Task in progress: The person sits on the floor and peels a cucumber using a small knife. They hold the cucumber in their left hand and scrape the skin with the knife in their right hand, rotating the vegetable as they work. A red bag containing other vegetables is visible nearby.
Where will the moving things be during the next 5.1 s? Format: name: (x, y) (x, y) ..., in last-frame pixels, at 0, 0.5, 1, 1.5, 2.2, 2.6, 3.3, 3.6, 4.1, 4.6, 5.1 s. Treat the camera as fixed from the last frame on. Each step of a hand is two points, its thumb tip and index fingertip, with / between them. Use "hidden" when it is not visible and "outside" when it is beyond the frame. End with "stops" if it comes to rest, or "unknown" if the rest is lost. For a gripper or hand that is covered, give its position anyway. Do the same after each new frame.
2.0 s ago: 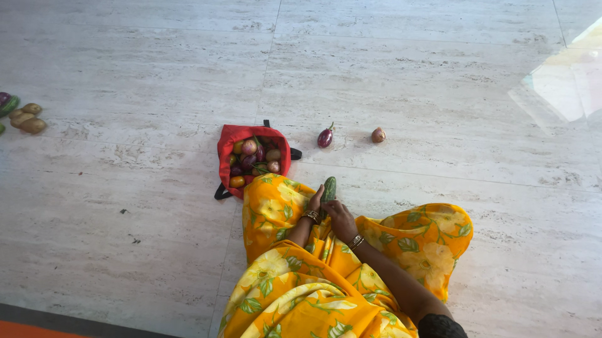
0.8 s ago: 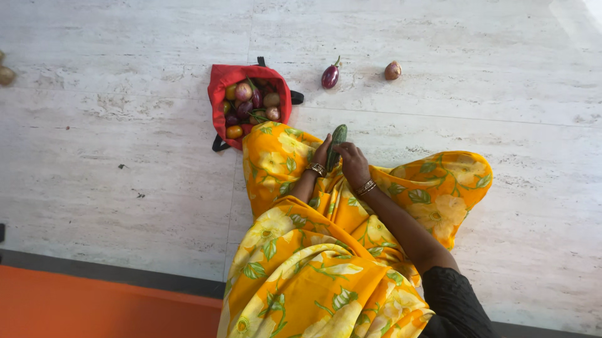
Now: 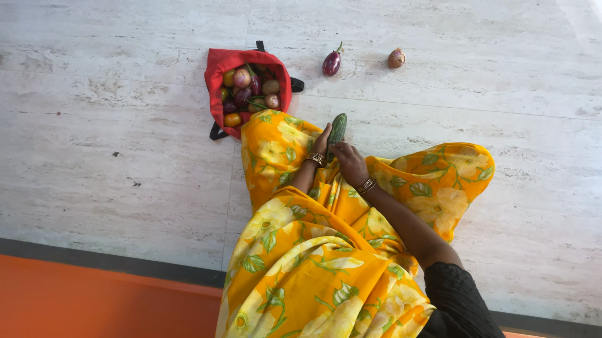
left hand: (332, 114)/(347, 126) (335, 111)/(349, 126) (337, 118)/(349, 132) (336, 124)/(349, 134) (329, 119)/(344, 127) (332, 126)/(346, 137) (332, 124)/(346, 136) (325, 119)/(338, 127) (326, 118)/(339, 126) (329, 119)/(344, 130) (334, 122)/(347, 134)
right hand: (341, 157)/(331, 148) (345, 143)/(337, 136) (353, 134)/(347, 124) (354, 136)/(350, 125) (343, 146)/(334, 139) (348, 140)/(342, 131) (350, 140)/(342, 129) (338, 153)/(328, 145) (339, 155)/(329, 145) (343, 147)/(334, 140) (350, 139)/(341, 131)

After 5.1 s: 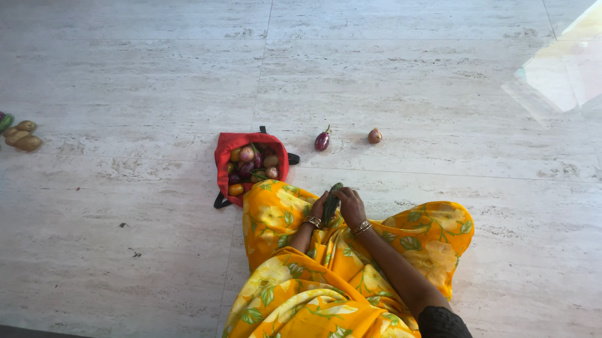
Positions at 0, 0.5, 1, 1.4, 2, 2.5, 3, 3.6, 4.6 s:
right hand: (343, 200)/(334, 193) (340, 201)/(333, 195) (339, 204)/(330, 198) (336, 218)/(324, 210) (334, 213)/(326, 206) (336, 208)/(328, 204) (334, 209)/(327, 204) (332, 223)/(322, 215) (334, 222)/(324, 215)

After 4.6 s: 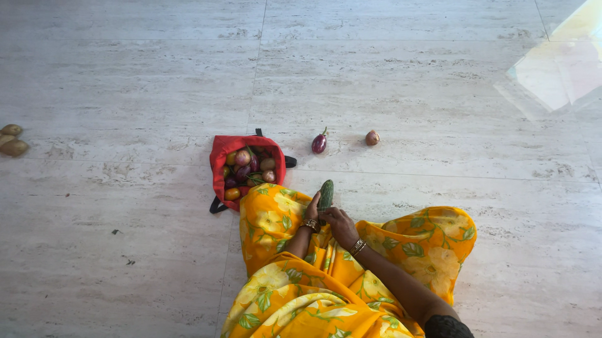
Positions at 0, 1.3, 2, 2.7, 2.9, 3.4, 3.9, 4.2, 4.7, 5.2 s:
green cucumber: (325, 199) (329, 199) (337, 184) (332, 182) (330, 178) (329, 179) (328, 166) stops
small knife: hidden hidden (341, 176) (335, 172) (333, 179) (328, 177) (328, 163) (326, 165) (332, 159) (334, 157)
left hand: (318, 186)/(330, 188) (322, 185)/(334, 194) (325, 173)/(338, 180) (320, 169)/(331, 176) (319, 166)/(331, 174) (318, 167)/(331, 175) (319, 154)/(331, 163) stops
right hand: (331, 223)/(321, 217) (338, 198)/(332, 193) (351, 181)/(346, 175) (344, 179)/(339, 173) (338, 187)/(333, 181) (337, 186)/(330, 179) (337, 171)/(331, 165) (335, 173)/(328, 167) (339, 167)/(333, 161) (340, 164)/(335, 160)

